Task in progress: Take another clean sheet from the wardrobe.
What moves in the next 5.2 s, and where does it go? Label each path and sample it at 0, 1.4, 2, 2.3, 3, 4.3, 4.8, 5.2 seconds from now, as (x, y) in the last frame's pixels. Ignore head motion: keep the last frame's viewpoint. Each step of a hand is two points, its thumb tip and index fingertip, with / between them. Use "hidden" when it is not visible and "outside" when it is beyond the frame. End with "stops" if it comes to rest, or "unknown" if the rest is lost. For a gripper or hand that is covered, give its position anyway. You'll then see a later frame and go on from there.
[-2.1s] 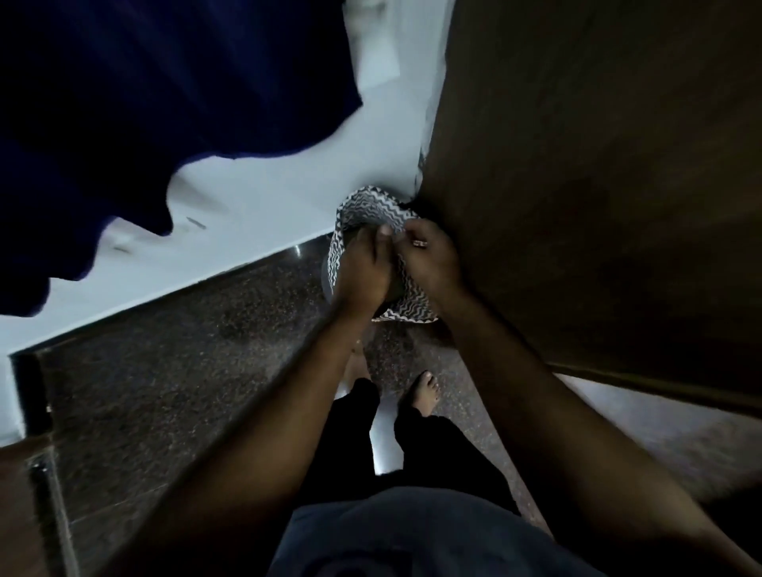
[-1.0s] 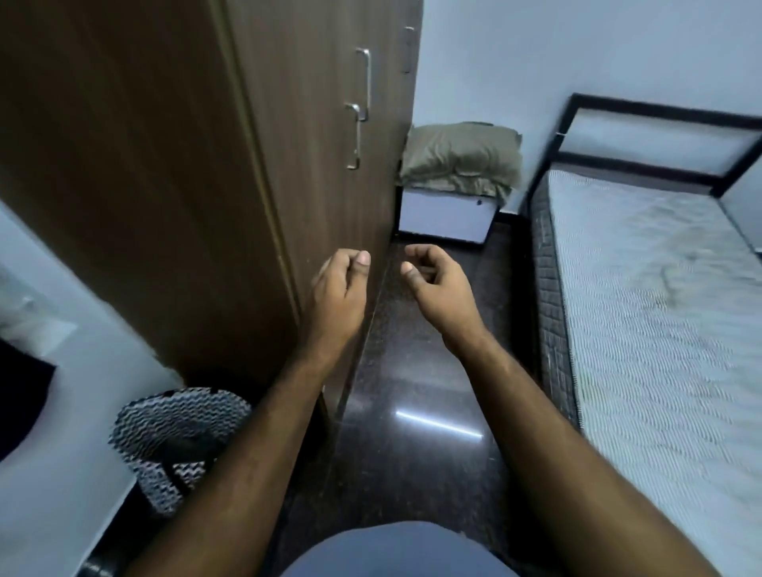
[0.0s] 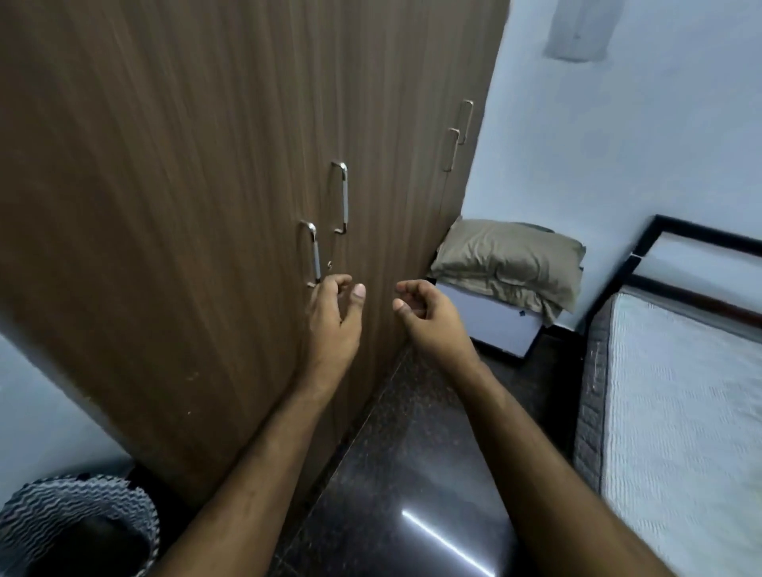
khaki bed sheet: hidden hidden (187, 226) (187, 226) (187, 226) (129, 246) (234, 265) (411, 273)
wooden wardrobe door with white inner face: (190, 226) (222, 260) (98, 416) outside outside stops
left hand: (359, 287)/(352, 285) (419, 286)/(385, 259) (436, 384)/(424, 321) (444, 392)/(453, 392) (288, 291)/(241, 288) (176, 281)/(174, 292) (305, 294)/(248, 295) (385, 280)/(375, 286)
right hand: (395, 302)/(397, 288) (415, 253)/(390, 232) (409, 305)/(389, 306) (415, 311)/(396, 312) (292, 263)/(273, 258) (168, 260)/(181, 222) (272, 258)/(254, 234) (359, 230)/(339, 244)

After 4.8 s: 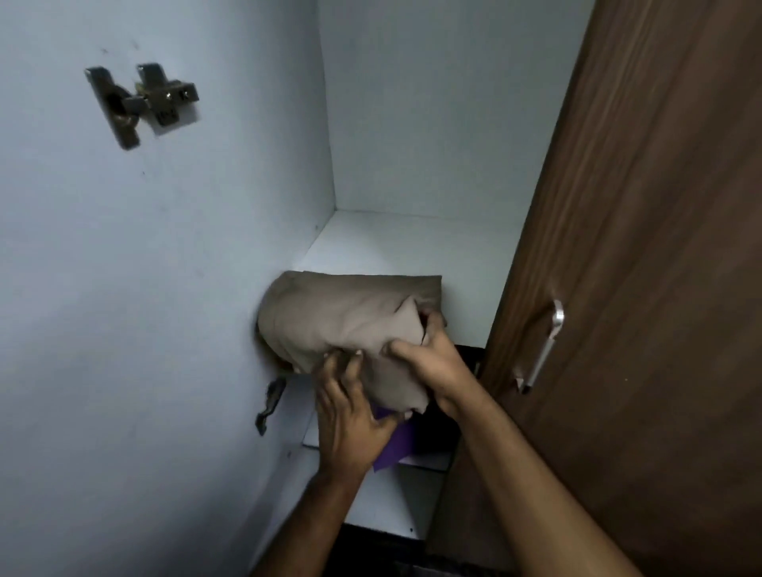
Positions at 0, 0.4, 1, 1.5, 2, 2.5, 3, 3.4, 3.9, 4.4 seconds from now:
khaki bed sheet: (355, 324) (394, 507) outside hidden hidden hidden hidden hidden hidden hidden
wooden wardrobe door with white inner face: (83, 327) (83, 327) (83, 327) (83, 327) (83, 327) (83, 327) (83, 327) (141, 281) (273, 228) (318, 198)
left hand: (406, 404)/(353, 356) (407, 506)/(380, 494) unknown
right hand: (384, 346)/(407, 311) (446, 413)/(407, 400) unknown

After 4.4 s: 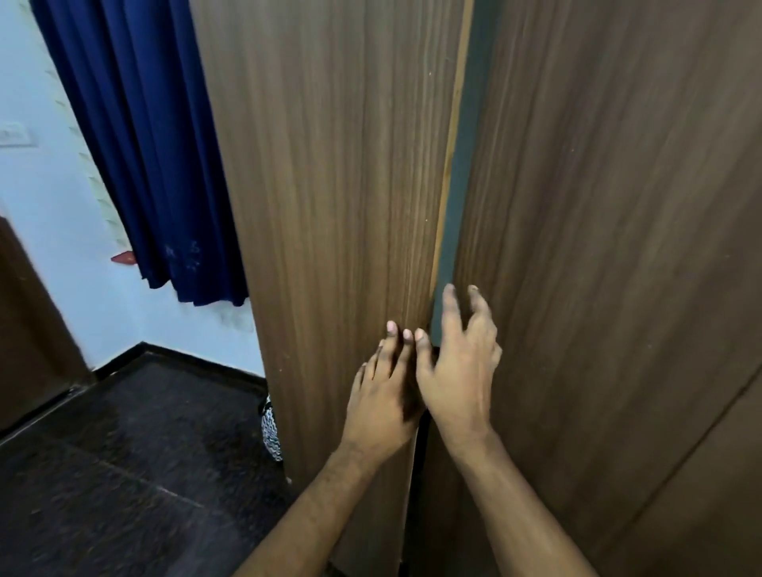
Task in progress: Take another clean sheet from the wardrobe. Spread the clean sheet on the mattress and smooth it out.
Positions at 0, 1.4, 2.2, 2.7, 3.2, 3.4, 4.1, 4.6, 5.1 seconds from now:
wooden wardrobe door with white inner face: (339, 226) (382, 266) hidden hidden hidden hidden hidden hidden hidden
left hand: (430, 400)/(408, 330) (541, 384)/(558, 350) unknown
right hand: (423, 331)/(457, 289) (563, 374)/(559, 377) unknown

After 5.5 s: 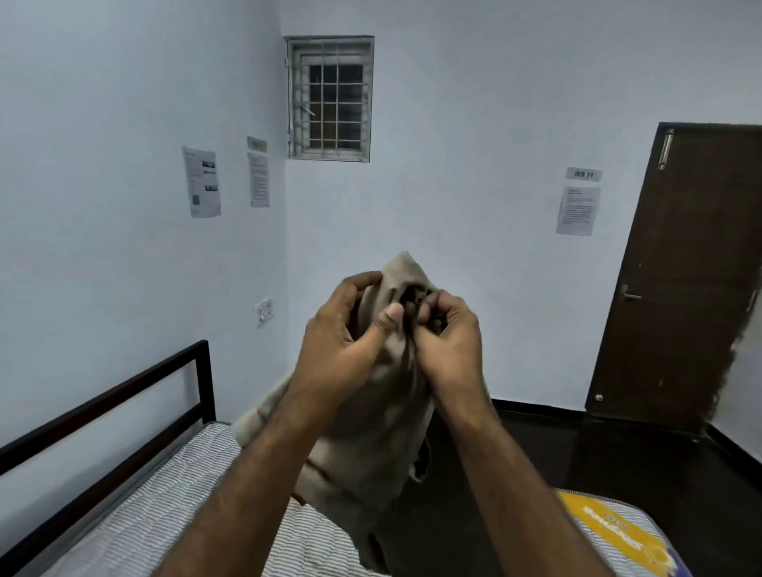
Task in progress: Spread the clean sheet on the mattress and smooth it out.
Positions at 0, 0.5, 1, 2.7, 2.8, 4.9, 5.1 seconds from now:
khaki bed sheet: (375, 410) (391, 399) (394, 398) (344, 469) (337, 478) (335, 486) (372, 498)
left hand: (401, 306)/(384, 277) (376, 320)/(342, 255) (395, 292)/(368, 288) (289, 335)/(276, 345) (293, 334)/(281, 342) (312, 359)/(320, 360) (363, 398)/(362, 430)
right hand: (409, 318)/(419, 323) (420, 243)/(414, 234) (420, 298)/(399, 317) (356, 404)/(338, 361) (347, 423)/(345, 368) unknown

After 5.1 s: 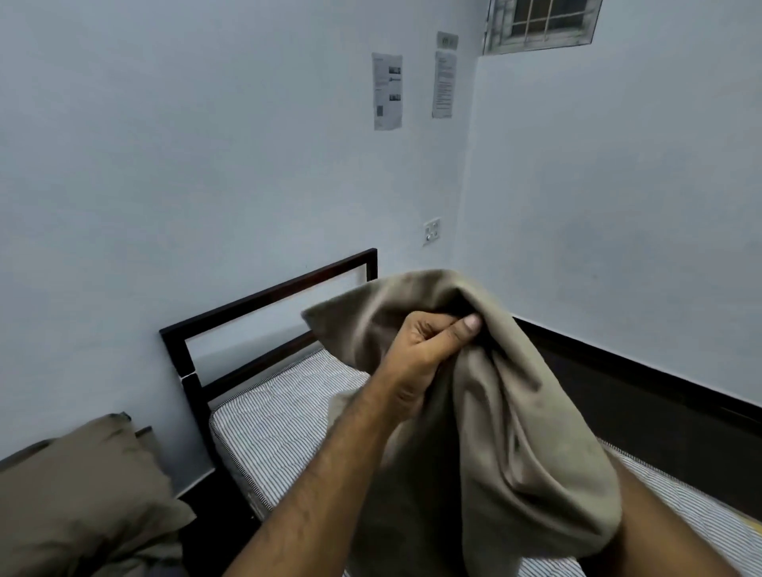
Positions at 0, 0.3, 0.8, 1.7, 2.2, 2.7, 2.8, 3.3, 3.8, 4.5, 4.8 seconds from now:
khaki bed sheet: (470, 428) (423, 426) (386, 446) (396, 417) (411, 377) (373, 366) (370, 368) (366, 373) (380, 391) (388, 408) (379, 404)
left hand: (481, 323)/(468, 355) (354, 295)/(384, 342) (338, 363)/(357, 359) (361, 244)/(368, 273) (393, 272)/(347, 277) (302, 218)/(294, 220) (309, 223)/(294, 225) (278, 198)/(254, 235) (324, 223)/(324, 246) (301, 250)/(312, 249) (316, 228)/(324, 234)

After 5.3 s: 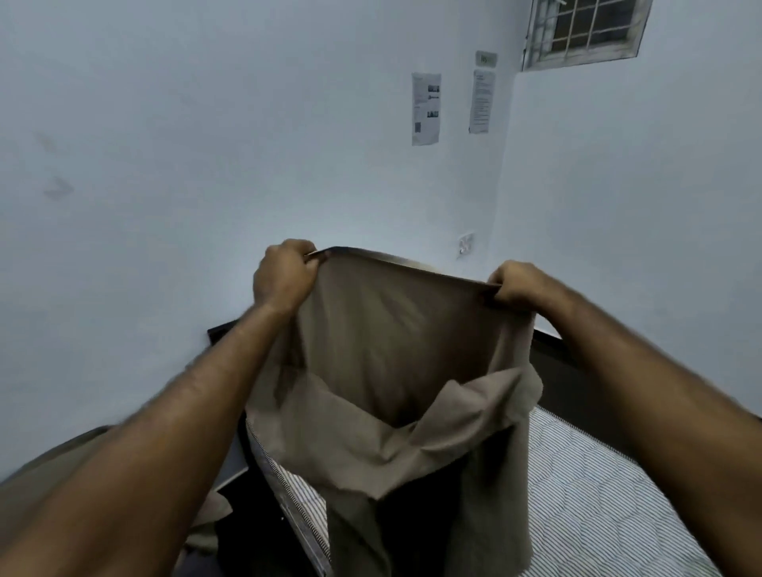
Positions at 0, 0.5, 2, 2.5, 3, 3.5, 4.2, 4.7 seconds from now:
khaki bed sheet: (405, 416) (406, 420) (473, 441) (467, 459) (466, 440) (456, 460) (472, 505) (460, 497)
left hand: (326, 250)/(309, 272) (379, 265)/(384, 274) (507, 298)/(480, 321) (511, 286)/(483, 307) (505, 289)/(480, 279) (462, 276)/(456, 289) (502, 369)/(487, 357) (488, 337)/(475, 326)
right hand: (489, 300)/(490, 301) (422, 254)/(423, 279) (506, 303)/(517, 323) (495, 382)/(502, 384) (513, 283)/(502, 280) (475, 402)/(480, 410) (497, 352)/(481, 346) (502, 384)/(495, 412)

